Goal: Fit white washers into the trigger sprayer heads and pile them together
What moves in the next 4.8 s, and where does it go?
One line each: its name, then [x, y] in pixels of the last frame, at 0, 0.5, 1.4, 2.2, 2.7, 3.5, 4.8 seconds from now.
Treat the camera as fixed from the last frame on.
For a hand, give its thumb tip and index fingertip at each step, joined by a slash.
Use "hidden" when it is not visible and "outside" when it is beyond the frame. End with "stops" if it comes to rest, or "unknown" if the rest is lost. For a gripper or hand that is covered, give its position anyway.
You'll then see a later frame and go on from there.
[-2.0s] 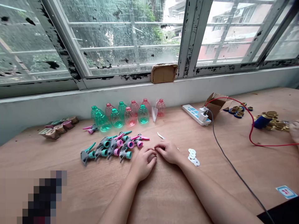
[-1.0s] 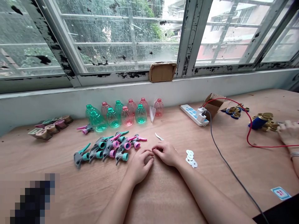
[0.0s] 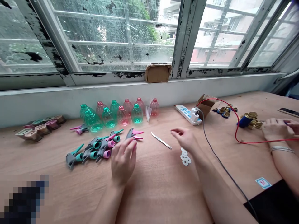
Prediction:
pink and grey trigger sprayer head: [132, 134] [151, 158] [147, 162] [147, 160] [148, 158] [148, 157] [151, 159]
white washer: hidden [183, 151] [150, 160] [147, 161] hidden hidden hidden
left hand: [135, 149]/[137, 142] [150, 160]/[151, 151] [148, 165]/[153, 157] [149, 163]/[154, 155] [148, 164]/[153, 156] [148, 163]/[153, 155] [152, 165]/[155, 160]
right hand: [171, 133]/[170, 134] [184, 152]/[182, 150] [149, 160]/[147, 160] [151, 160]/[148, 160] [151, 160]/[147, 160] [151, 160]/[147, 161] [156, 162]/[154, 166]

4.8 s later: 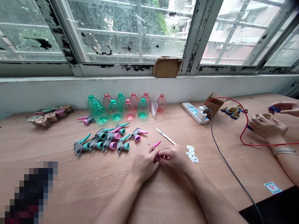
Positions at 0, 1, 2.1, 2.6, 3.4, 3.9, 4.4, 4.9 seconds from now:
pink and grey trigger sprayer head: [156, 153] [154, 154] [175, 128] stops
pink and grey trigger sprayer head: [136, 135] [136, 135] [135, 134] [148, 139] [151, 143] [155, 150] stops
white washer: hidden hidden hidden [188, 147] [159, 151] [157, 152] [155, 152] [155, 153]
left hand: [156, 159]/[159, 154] [156, 158]/[160, 150] [146, 149]/[148, 140] [148, 150]/[152, 139] [149, 148]/[152, 143] [153, 156]/[158, 151] stops
right hand: [160, 157]/[158, 160] [160, 154]/[156, 152] [178, 131]/[179, 126] [193, 150]/[189, 148] [160, 153]/[159, 150] [156, 150]/[156, 148] [157, 149]/[154, 149] [158, 152]/[155, 152]

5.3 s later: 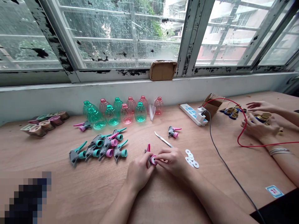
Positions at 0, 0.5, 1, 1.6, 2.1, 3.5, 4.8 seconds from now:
pink and grey trigger sprayer head: [151, 158] [150, 158] [151, 158] [152, 159] [152, 159] [161, 137] [159, 133]
teal and grey trigger sprayer head: [120, 152] [120, 152] [120, 152] [120, 152] [120, 152] [120, 152] [139, 147]
left hand: [153, 162]/[154, 160] [151, 161]/[153, 160] [151, 164]/[155, 159] [152, 164]/[155, 159] [153, 163]/[156, 160] [150, 157]/[148, 145] [149, 158]/[151, 152]
right hand: [156, 160]/[153, 161] [155, 161]/[153, 163] [156, 162]/[153, 164] [157, 162]/[153, 164] [156, 161]/[153, 161] [164, 141]/[163, 135] [168, 146]/[167, 146]

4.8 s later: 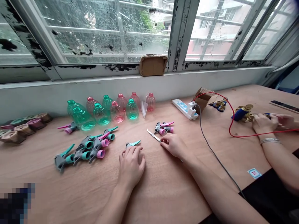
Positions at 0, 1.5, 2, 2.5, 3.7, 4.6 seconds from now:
teal and grey trigger sprayer head: [131, 146] [131, 146] [132, 145] [134, 147] [140, 153] [139, 153]
slim white knife tool: [156, 137] [167, 130] [181, 127] stops
white washer: hidden hidden hidden [180, 146] [143, 154] hidden
left hand: [142, 156]/[144, 151] [142, 156]/[145, 151] [136, 155]/[141, 145] [138, 154]/[143, 146] [142, 159]/[147, 148] [143, 158]/[147, 150]
right hand: [161, 143]/[161, 143] [168, 135]/[166, 134] [185, 132]/[185, 131] [181, 149]/[182, 149] [146, 156]/[143, 155] [144, 153]/[142, 156]

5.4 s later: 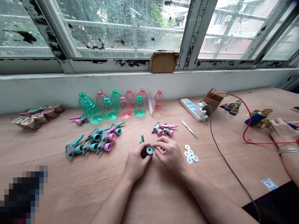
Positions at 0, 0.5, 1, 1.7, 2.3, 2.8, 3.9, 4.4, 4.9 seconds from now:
teal and grey trigger sprayer head: [147, 150] [147, 149] [156, 128] [147, 133] stops
pink and grey trigger sprayer head: [108, 136] [108, 136] [108, 136] [108, 136] [111, 136] [152, 157] [148, 154] stops
white washer: hidden hidden hidden hidden [188, 149] [178, 149] [149, 154] stops
left hand: [150, 154]/[153, 147] [149, 155]/[151, 142] [147, 150]/[143, 137] [134, 145]/[133, 136] [114, 137]/[114, 131] [153, 160]/[156, 149] [150, 158]/[152, 156] [150, 159]/[153, 155] [150, 160]/[151, 157]
right hand: [154, 148]/[150, 147] [150, 155]/[147, 145] [158, 129]/[158, 127] [170, 130]/[174, 131] [182, 146]/[189, 147] [178, 152]/[179, 149] [149, 156]/[148, 156] [152, 158]/[149, 156] [151, 160]/[149, 159]

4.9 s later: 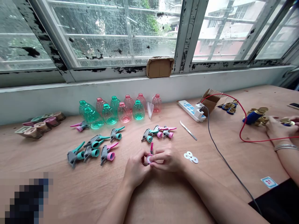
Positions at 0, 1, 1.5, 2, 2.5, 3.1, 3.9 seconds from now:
pink and grey trigger sprayer head: [149, 158] [150, 158] [150, 159] [151, 158] [150, 157] [151, 157] [148, 135]
left hand: [151, 163]/[151, 159] [151, 164]/[151, 161] [151, 164]/[152, 162] [150, 162]/[153, 160] [153, 162]/[153, 156] [152, 164]/[154, 151] [143, 148]/[140, 146]
right hand: [152, 163]/[150, 161] [154, 163]/[151, 162] [154, 163]/[152, 162] [154, 161]/[153, 163] [156, 162]/[153, 153] [157, 162]/[153, 156] [154, 137]/[152, 133]

